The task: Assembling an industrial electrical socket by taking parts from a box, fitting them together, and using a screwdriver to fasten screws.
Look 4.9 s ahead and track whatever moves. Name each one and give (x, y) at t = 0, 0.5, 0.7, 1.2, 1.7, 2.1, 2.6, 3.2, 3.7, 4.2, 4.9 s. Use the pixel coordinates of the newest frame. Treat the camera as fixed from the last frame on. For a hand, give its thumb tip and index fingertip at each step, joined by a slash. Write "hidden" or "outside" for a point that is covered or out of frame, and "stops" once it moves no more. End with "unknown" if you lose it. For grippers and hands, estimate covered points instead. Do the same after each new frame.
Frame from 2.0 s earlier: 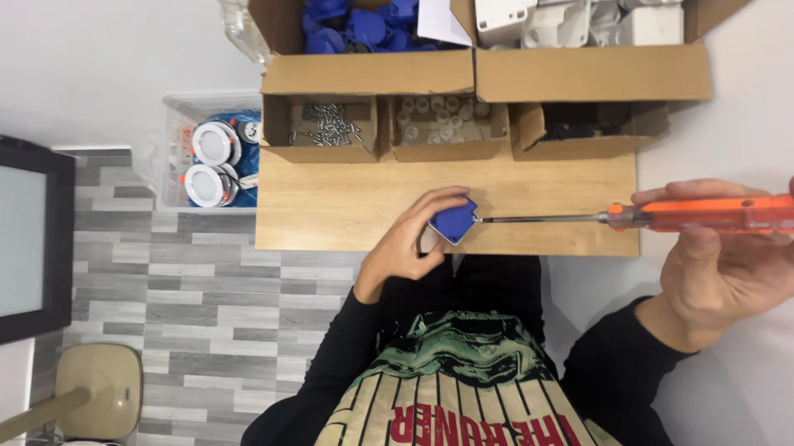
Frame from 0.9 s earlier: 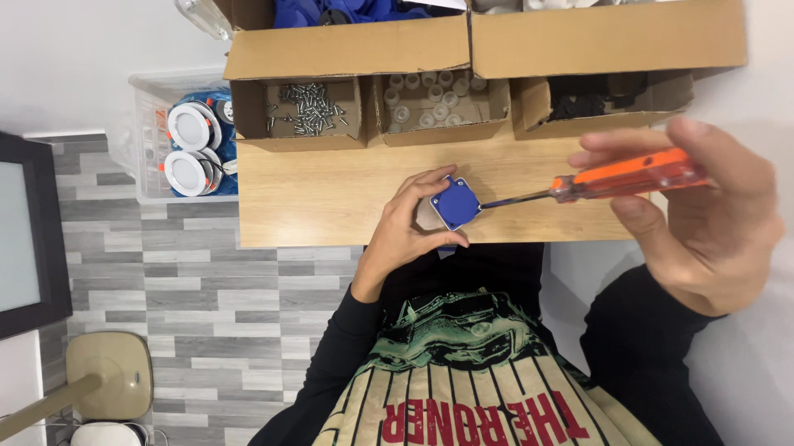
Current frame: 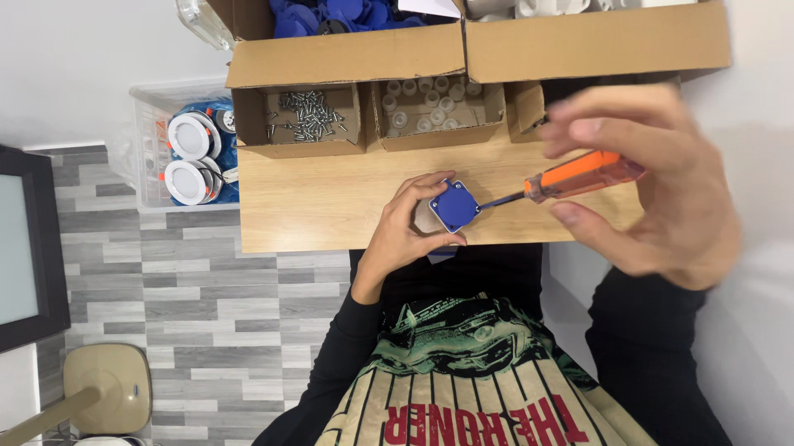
orange-handled screwdriver: (564, 181) (553, 179) (554, 184) (557, 202) (547, 176) (546, 190) (546, 205) stops
small silver screw: (478, 208) (477, 218) (476, 223) (472, 237) (474, 221) (475, 221) (475, 200) (474, 194) stops
right hand: (557, 197)/(577, 130) (527, 193)/(567, 125) (513, 175)/(584, 123) (570, 206)/(563, 157) (505, 175)/(573, 115) (531, 206)/(539, 142) (521, 226)/(559, 177) (589, 226)/(556, 191) (502, 224)/(559, 180) (519, 241)/(538, 187) (488, 221)/(550, 173)

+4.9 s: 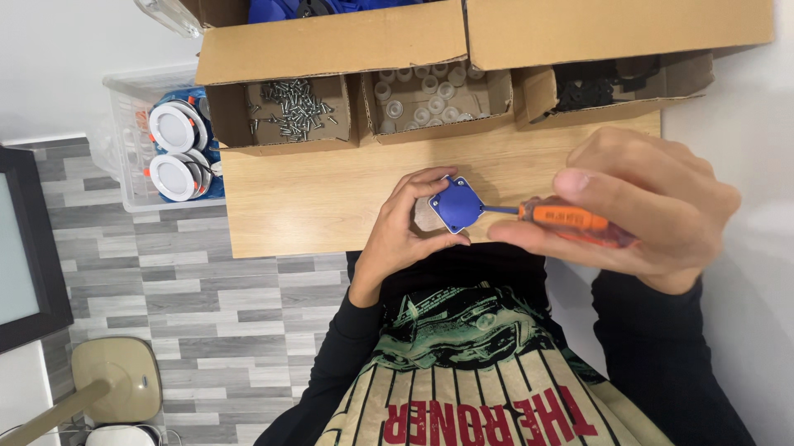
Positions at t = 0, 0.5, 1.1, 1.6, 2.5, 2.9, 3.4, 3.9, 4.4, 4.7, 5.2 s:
orange-handled screwdriver: (556, 217) (546, 221) (540, 222) (538, 230) (552, 137) (376, 111) (387, 111) (464, 122) (557, 182) (560, 190) (592, 205)
small silver screw: hidden hidden hidden hidden hidden hidden (291, 106) (301, 114) (382, 189) (401, 200) (425, 222)
left hand: (469, 246)/(448, 185) (468, 246)/(448, 184) (469, 246)/(447, 185) (469, 246)/(444, 186) (471, 237)/(431, 185) (470, 238)/(432, 184) (470, 240)/(433, 185) (464, 246)/(428, 179) (391, 200)/(382, 173) (401, 203)/(392, 192) (427, 234)/(419, 226)
right hand: (492, 233)/(563, 185) (576, 239)/(545, 229) (506, 240)/(537, 215) (586, 246)/(534, 229) (614, 142)/(614, 99) (387, 133)/(381, 108) (407, 128)/(419, 105) (505, 124)/(567, 111) (623, 180)/(684, 166) (619, 185)/(678, 170) (649, 202)/(723, 179)

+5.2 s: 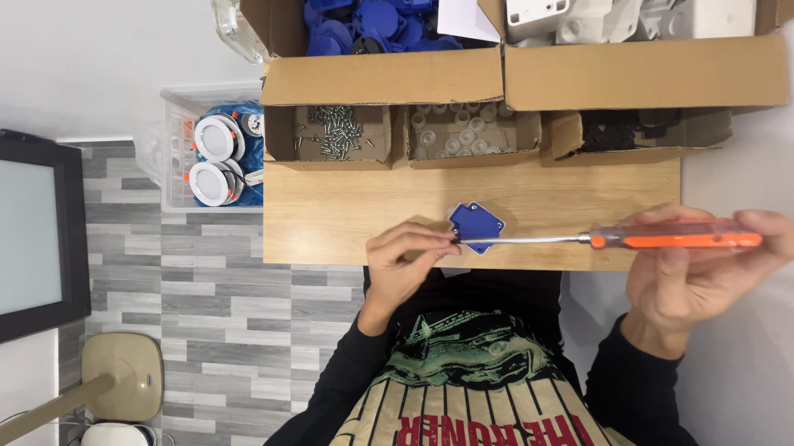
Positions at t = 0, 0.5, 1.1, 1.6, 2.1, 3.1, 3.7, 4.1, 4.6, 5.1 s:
orange-handled screwdriver: (617, 238) (663, 263) (648, 253) (613, 241) (611, 240) (598, 250) (604, 258) (601, 252) stops
white socket with blue lid: (475, 227) (476, 235) (470, 243) (475, 239) stops
small silver screw: (454, 242) (497, 259) (494, 243) (499, 236) (499, 235) stops
left hand: (454, 253)/(448, 245) (480, 260)/(497, 226) (472, 262)/(488, 218) (478, 259)/(491, 211) (483, 259)/(493, 213) (488, 261)/(493, 210) stops
right hand: (672, 239)/(744, 223) (732, 278)/(718, 248) (663, 264)/(654, 227) (624, 259)/(587, 189) (571, 229)/(661, 169) (550, 262)/(644, 227) (646, 243)/(580, 244) (536, 235)/(652, 263) (610, 277)/(614, 241) (549, 256)/(618, 253)

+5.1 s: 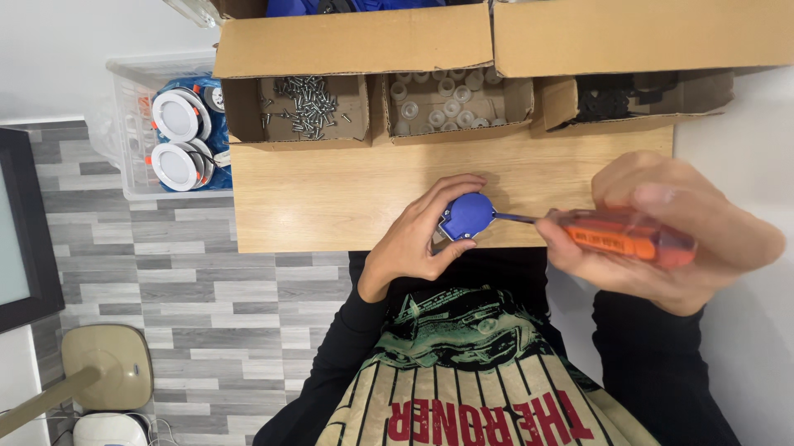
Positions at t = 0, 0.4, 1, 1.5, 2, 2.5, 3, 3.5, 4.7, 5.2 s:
orange-handled screwdriver: (595, 233) (593, 239) (582, 238) (586, 233) (582, 226) (575, 230) (565, 229) (572, 237) (562, 244) (568, 227)
right hand: (542, 238)/(617, 235) (621, 266)/(626, 243) (527, 221)/(599, 212) (622, 251)/(612, 222) (539, 222)/(607, 192) (572, 251)/(585, 208) (543, 262)/(581, 218) (585, 248)/(581, 221) (556, 253)/(571, 239) (534, 253)/(602, 197)

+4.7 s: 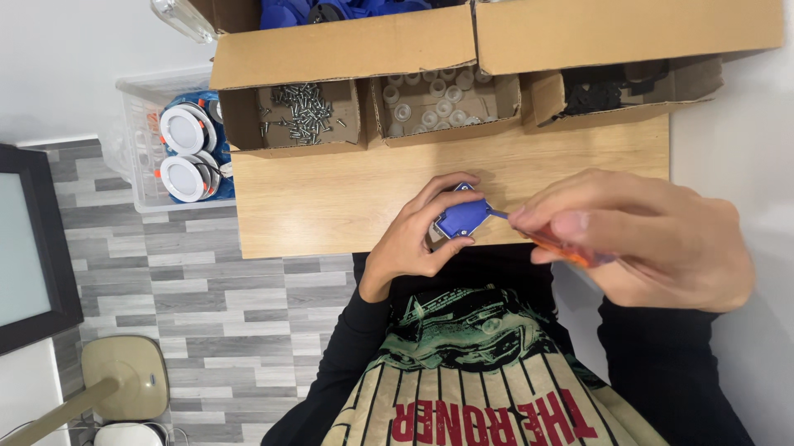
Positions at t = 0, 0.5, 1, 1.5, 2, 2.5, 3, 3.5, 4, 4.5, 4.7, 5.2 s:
orange-handled screwdriver: (550, 238) (551, 219) (648, 197) (608, 168) (552, 153) (514, 156) (493, 163) stops
white socket with blue lid: (459, 216) (458, 215) (458, 215) (460, 213) (459, 205) (448, 203) (454, 200) (446, 202) (451, 204) (439, 206) (451, 202) (453, 200)
left hand: (475, 239)/(482, 196) (477, 241)/(479, 195) (476, 241)/(470, 188) (487, 243)/(459, 172) (477, 226)/(453, 175) (462, 222)/(446, 173) (467, 225)/(441, 178) (454, 225)/(440, 171) (467, 226)/(430, 189) (462, 224)/(441, 173) (465, 226)/(441, 175) (461, 223)/(430, 164)
right hand: (545, 247)/(556, 232) (522, 248)/(578, 188) (669, 207)/(741, 166) (663, 156)/(722, 131) (599, 146)/(637, 124) (551, 160)/(590, 131) (522, 174)/(540, 156) (525, 174)/(534, 161) stops

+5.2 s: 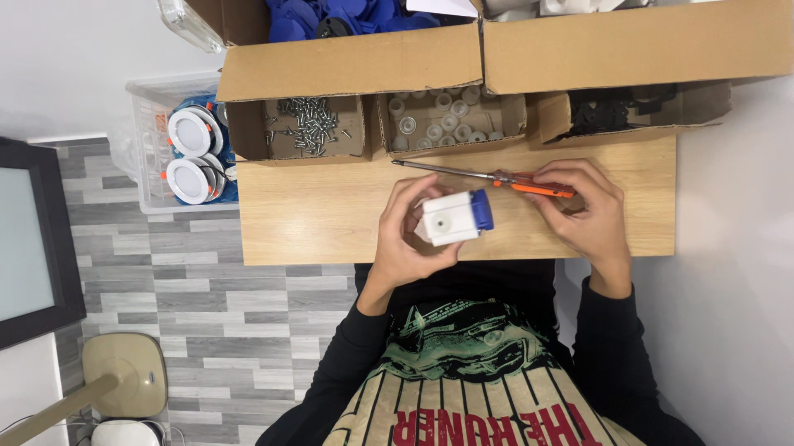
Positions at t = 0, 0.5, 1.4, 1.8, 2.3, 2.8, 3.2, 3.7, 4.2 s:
orange-handled screwdriver: (494, 177) (493, 178) (492, 177) (490, 180) (494, 182) (490, 180) (487, 181) (485, 185) (471, 199)
white socket with blue lid: (455, 217) (457, 224) (434, 227) (368, 234) (118, 197) (248, 168) hidden hidden hidden
left hand: (464, 240)/(433, 180) (466, 246)/(445, 199) (459, 240)/(434, 194) (386, 261)/(333, 230) (161, 206)/(78, 200) (263, 170)/(243, 154) (275, 161)/(271, 156) (171, 22)/(163, 7) outside
right hand: (526, 189)/(536, 180) (525, 191)/(536, 180) (525, 190)/(535, 178) (519, 190)/(532, 181) (519, 194)/(535, 183) (519, 193)/(533, 181) (518, 197)/(531, 185) (520, 200)/(526, 188) (519, 216)/(513, 202)

